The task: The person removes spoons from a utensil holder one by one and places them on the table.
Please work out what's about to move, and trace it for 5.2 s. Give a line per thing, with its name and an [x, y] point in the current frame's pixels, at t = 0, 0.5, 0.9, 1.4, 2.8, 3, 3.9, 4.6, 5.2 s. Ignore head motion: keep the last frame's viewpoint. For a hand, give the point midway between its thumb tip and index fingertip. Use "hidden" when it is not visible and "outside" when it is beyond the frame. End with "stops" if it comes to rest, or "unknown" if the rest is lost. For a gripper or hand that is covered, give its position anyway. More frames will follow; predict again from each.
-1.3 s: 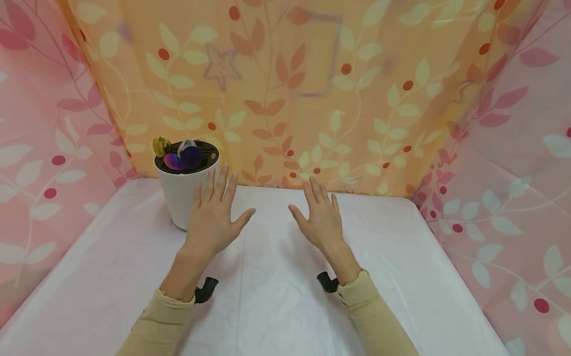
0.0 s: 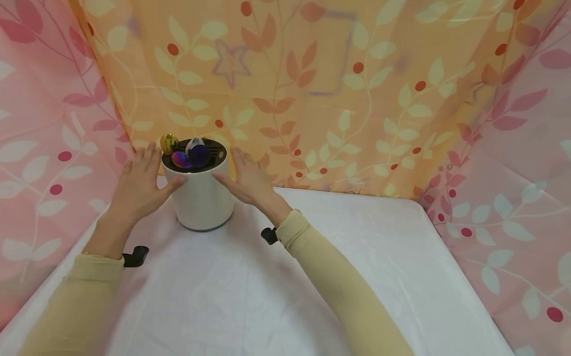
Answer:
white cylindrical utensil holder: [201, 192] [200, 192] [203, 193] [231, 195] [277, 202] stops
iridescent rainbow spoon: [181, 159] [182, 159] [187, 158] [218, 162] [274, 172] [274, 171] [274, 170] [277, 170] [274, 160]
dark purple spoon: [199, 155] [200, 155] [206, 154] [236, 158] [293, 168] stops
gold spoon: [169, 144] [169, 144] [174, 142] [206, 146] [277, 157] stops
left hand: [166, 162] [175, 159] [180, 158] [210, 163] [261, 172] [260, 172] [263, 165] [272, 168] [268, 155]
right hand: [222, 159] [213, 160] [216, 160] [245, 163] [296, 170] stops

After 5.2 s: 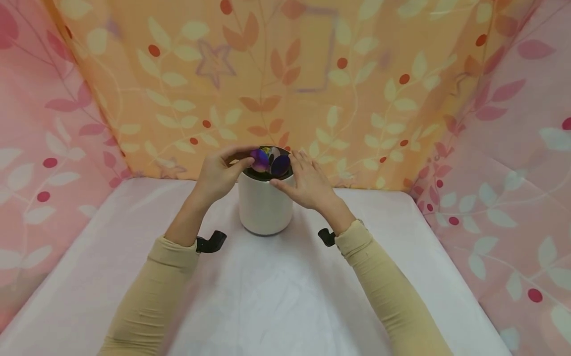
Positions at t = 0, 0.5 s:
iridescent rainbow spoon: [260, 159] [243, 143]
left hand: [253, 155] [230, 127]

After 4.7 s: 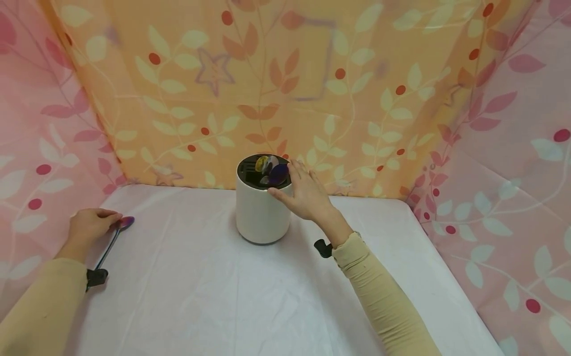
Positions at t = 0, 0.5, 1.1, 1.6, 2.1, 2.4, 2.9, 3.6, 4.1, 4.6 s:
dark purple spoon: [278, 174] [278, 174] [278, 174] [278, 174] [278, 174] [279, 173] [277, 171] [257, 151] [221, 130] [190, 143]
left hand: [113, 217] [120, 198] [168, 165] [233, 161] [269, 169] [274, 169] [272, 168] [249, 143] [202, 114] [161, 115]

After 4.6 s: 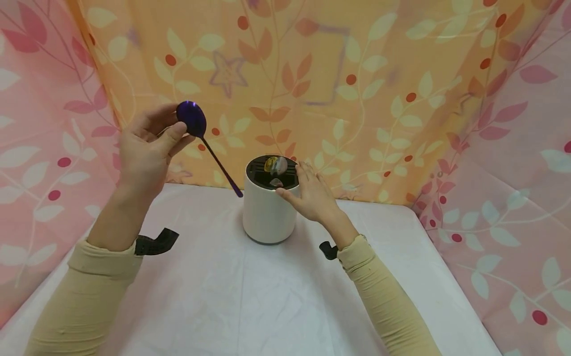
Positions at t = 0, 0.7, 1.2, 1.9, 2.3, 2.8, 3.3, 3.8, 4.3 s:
dark purple spoon: [205, 142] [189, 204] [159, 230] [149, 235] stops
left hand: [180, 115] [183, 175] [165, 199] [151, 206] [150, 207] [146, 208] [146, 211] [159, 198] [190, 175]

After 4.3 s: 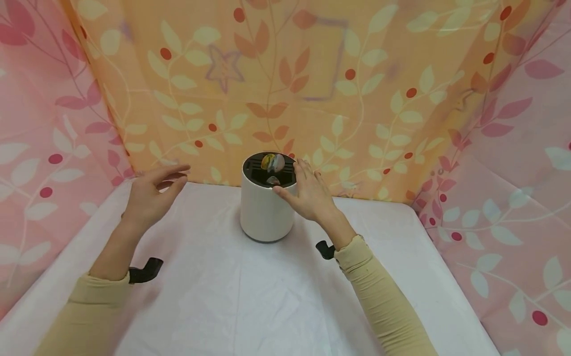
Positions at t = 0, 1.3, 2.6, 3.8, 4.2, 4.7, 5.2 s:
pink-handled steel spoon: [273, 180] [274, 180] [263, 167] [208, 187] [190, 217] [158, 230] [156, 231]
left hand: [184, 173] [271, 179] [253, 153] [185, 154] [185, 180] [171, 193] [162, 197]

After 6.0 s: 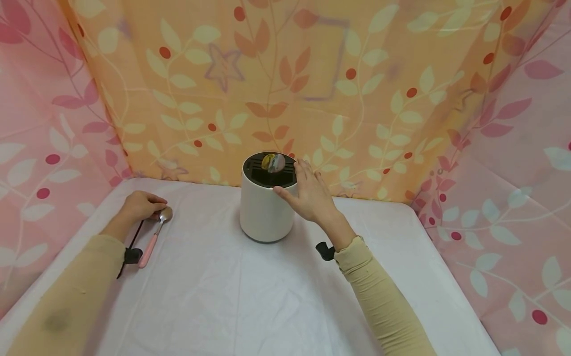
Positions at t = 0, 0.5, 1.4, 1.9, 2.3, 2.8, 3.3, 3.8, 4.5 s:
gold spoon: [267, 161] [267, 161] [267, 161] [267, 161] [267, 161] [267, 161] [269, 161] [264, 156] [241, 142]
left hand: [161, 206] [162, 209] [186, 182] [216, 160] [244, 154] [261, 159] [266, 160] [258, 154] [227, 130]

